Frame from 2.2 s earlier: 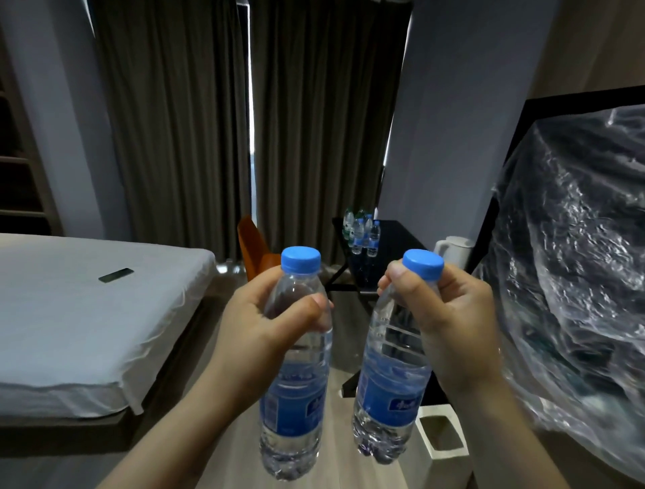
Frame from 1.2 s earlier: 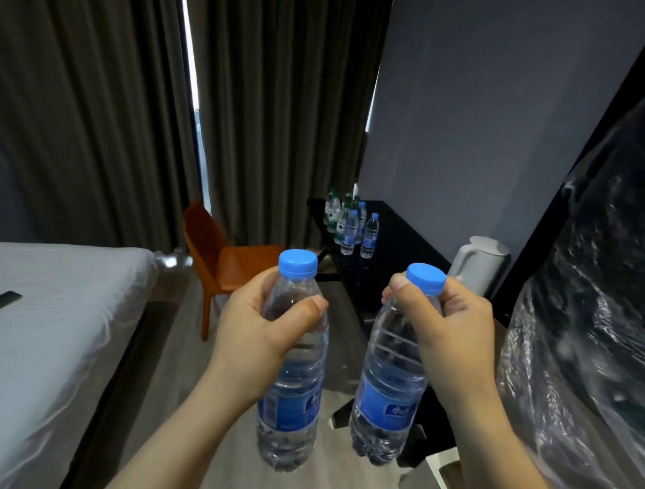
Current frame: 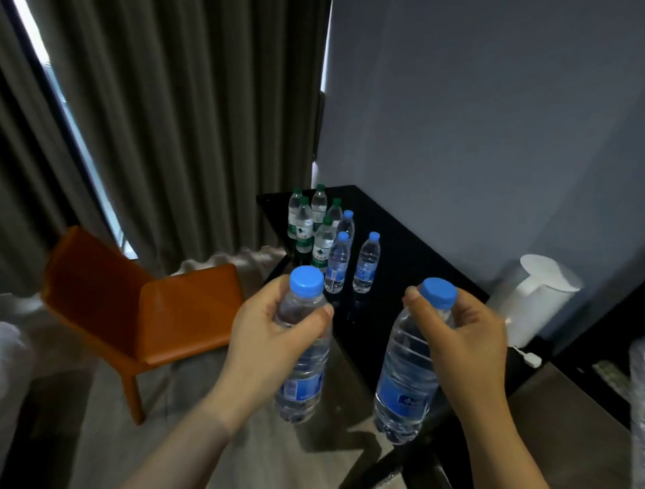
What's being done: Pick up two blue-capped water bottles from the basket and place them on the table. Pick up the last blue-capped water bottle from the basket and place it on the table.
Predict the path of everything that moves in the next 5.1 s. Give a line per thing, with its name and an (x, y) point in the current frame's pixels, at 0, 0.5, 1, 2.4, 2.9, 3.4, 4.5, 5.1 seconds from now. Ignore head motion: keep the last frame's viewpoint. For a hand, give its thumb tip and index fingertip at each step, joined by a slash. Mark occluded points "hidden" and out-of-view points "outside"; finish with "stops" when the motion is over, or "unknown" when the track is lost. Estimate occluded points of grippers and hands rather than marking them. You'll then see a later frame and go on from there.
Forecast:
blue-capped water bottle: (302, 348) (296, 274) (333, 253) (352, 261) (352, 260) (354, 259) (347, 245) hidden
blue-capped water bottle: (413, 363) (360, 289) (380, 269) (376, 255) (374, 258) (378, 269) (378, 269) hidden
left hand: (327, 312)/(322, 302) (316, 262)/(313, 256) (345, 249)/(344, 242) (362, 264)/(362, 256) (362, 264)/(362, 255) (363, 262)/(362, 256) (376, 276)/(387, 270) (429, 461)/(452, 456)
right hand: (416, 292)/(414, 300) (364, 256)/(368, 256) (377, 249)/(385, 248) (377, 248)/(381, 238) (375, 251)/(377, 244) (380, 273)/(389, 268) (374, 316)/(397, 321) outside

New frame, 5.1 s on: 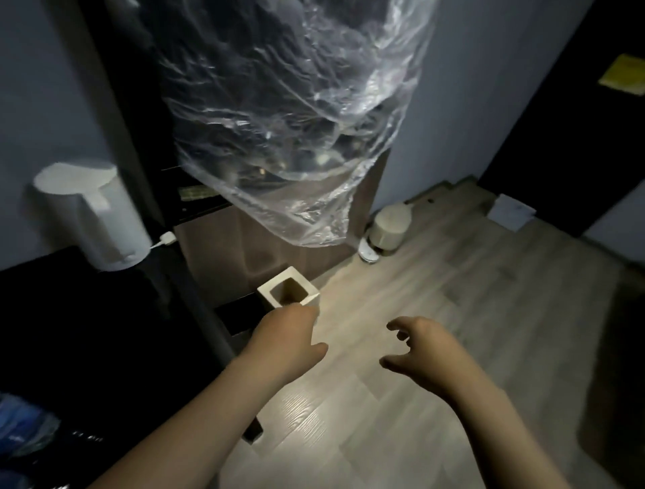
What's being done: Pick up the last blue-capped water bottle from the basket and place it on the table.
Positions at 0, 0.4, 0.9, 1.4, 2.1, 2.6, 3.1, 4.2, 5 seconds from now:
left hand: (330, 339)/(317, 320) (442, 322)/(432, 301) (482, 255)/(480, 240) (515, 220)/(513, 211) (569, 182)/(566, 177) (567, 147)/(564, 145) (574, 137)/(570, 136) (578, 121)/(575, 121) (579, 121)/(578, 120)
right hand: (378, 359)/(385, 322) (488, 350)/(494, 325) (517, 281)/(528, 271) (544, 240)/(554, 236) (595, 191)/(601, 186) (589, 156)/(594, 153) (591, 146)/(595, 144) (591, 133)/(594, 132) (593, 131)/(594, 131)

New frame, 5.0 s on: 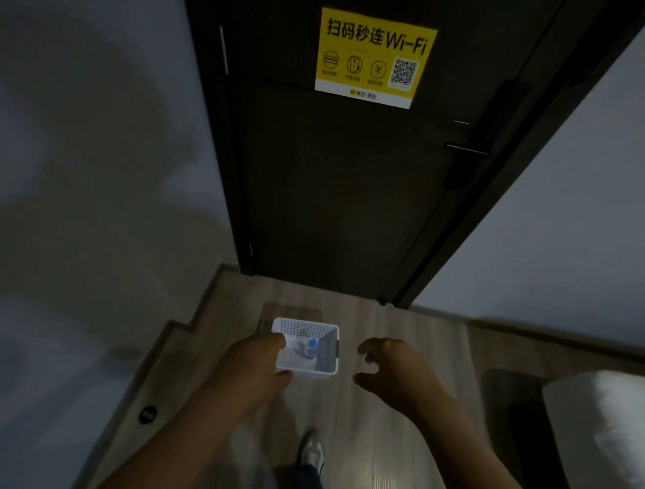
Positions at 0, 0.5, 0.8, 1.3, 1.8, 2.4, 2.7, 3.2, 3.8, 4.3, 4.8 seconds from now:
blue-capped water bottle: (310, 349) (310, 349) (310, 349) (310, 349) (310, 349) (309, 346) (309, 347) (311, 332) (312, 279) (304, 192) (281, 117)
left hand: (292, 368)/(287, 358) (304, 312)/(298, 306) (296, 317)/(292, 315) (294, 333)/(292, 327) (293, 340)/(292, 331) (293, 345)/(293, 337) (292, 347)/(293, 337) (295, 332)/(295, 325) (288, 277)/(285, 273) (263, 200)/(262, 189) (233, 150)/(230, 131)
right hand: (350, 376)/(353, 348) (349, 320)/(349, 300) (332, 320)/(333, 307) (317, 335)/(319, 325) (310, 344)/(314, 333) (305, 345)/(310, 335) (306, 344)/(307, 341) (311, 324)/(310, 324) (307, 268)/(308, 267) (293, 167)/(301, 172) (261, 64)/(274, 83)

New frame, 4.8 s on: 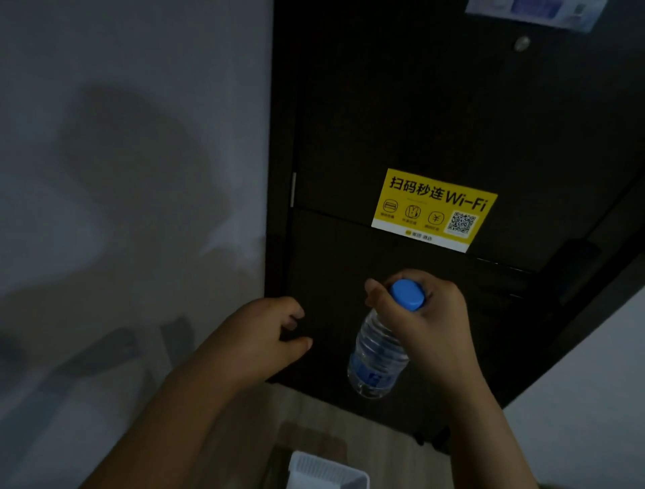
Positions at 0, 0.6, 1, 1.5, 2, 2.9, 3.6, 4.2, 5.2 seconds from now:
blue-capped water bottle: (384, 343) (369, 315) (285, 371) hidden hidden hidden hidden hidden hidden
left hand: (312, 340)/(310, 312) (294, 340)/(278, 320) (196, 460)/(155, 439) unknown
right hand: (369, 288)/(375, 296) (338, 274)/(351, 288) (226, 347)/(258, 348) unknown

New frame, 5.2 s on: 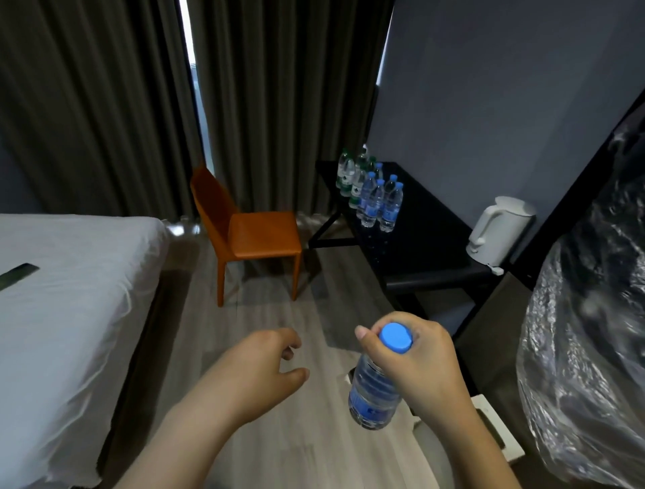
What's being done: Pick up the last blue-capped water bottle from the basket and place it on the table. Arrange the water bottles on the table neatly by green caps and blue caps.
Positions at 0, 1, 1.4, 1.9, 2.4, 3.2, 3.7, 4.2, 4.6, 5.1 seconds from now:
blue-capped water bottle: (380, 378) (376, 211) (368, 195) (368, 197) (378, 203) stops
left hand: (314, 363)/(307, 334) (339, 211)/(335, 206) (336, 189)/(335, 188) (337, 183)/(334, 184) (350, 183)/(349, 183) (357, 179)/(361, 180) (342, 166)/(347, 169) (333, 152)/(337, 153) (349, 142)/(350, 143) (356, 141)/(360, 140)
right hand: (362, 331)/(372, 345) (365, 199)/(369, 201) (361, 186)/(367, 190) (367, 194)/(371, 191) (376, 201)/(381, 199) (374, 200)/(383, 197) (364, 166)/(370, 164) (354, 148)/(358, 147) (368, 146)/(371, 145) (370, 151)/(376, 153)

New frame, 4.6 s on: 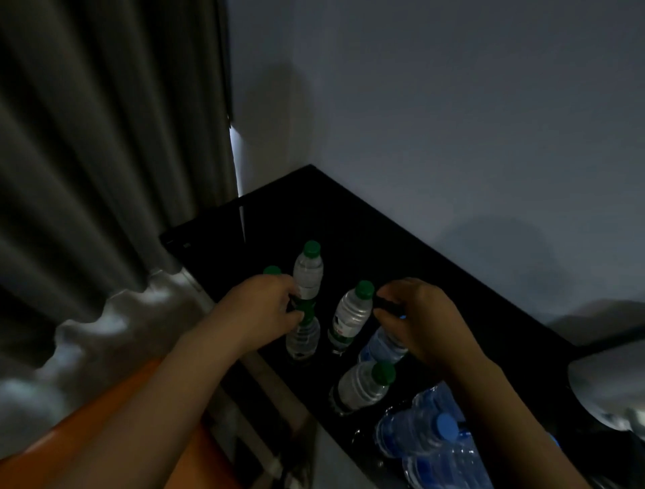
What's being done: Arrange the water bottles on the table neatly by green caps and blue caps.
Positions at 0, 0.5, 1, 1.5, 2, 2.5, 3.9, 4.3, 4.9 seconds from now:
green-capped water bottle: (307, 272) (307, 272) (309, 273) (310, 278) (307, 259) (296, 203) (326, 151) stops
green-capped water bottle: (351, 316) (350, 314) (350, 313) (349, 314) (348, 289) (334, 237) (334, 186) (342, 166) (344, 166)
left hand: (304, 312)/(300, 295) (312, 275)/(312, 254) (312, 249)/(324, 229) (314, 259)/(322, 249) (313, 239)/(317, 228) (298, 179)/(299, 174) (329, 134)/(328, 128) stops
right hand: (377, 310)/(376, 294) (363, 290)/(370, 278) (355, 282)/(364, 284) (358, 289)/(365, 285) (354, 266)/(361, 256) (338, 207)/(344, 204) (337, 154)/(344, 155) (343, 137)/(351, 138) (344, 139)/(352, 138)

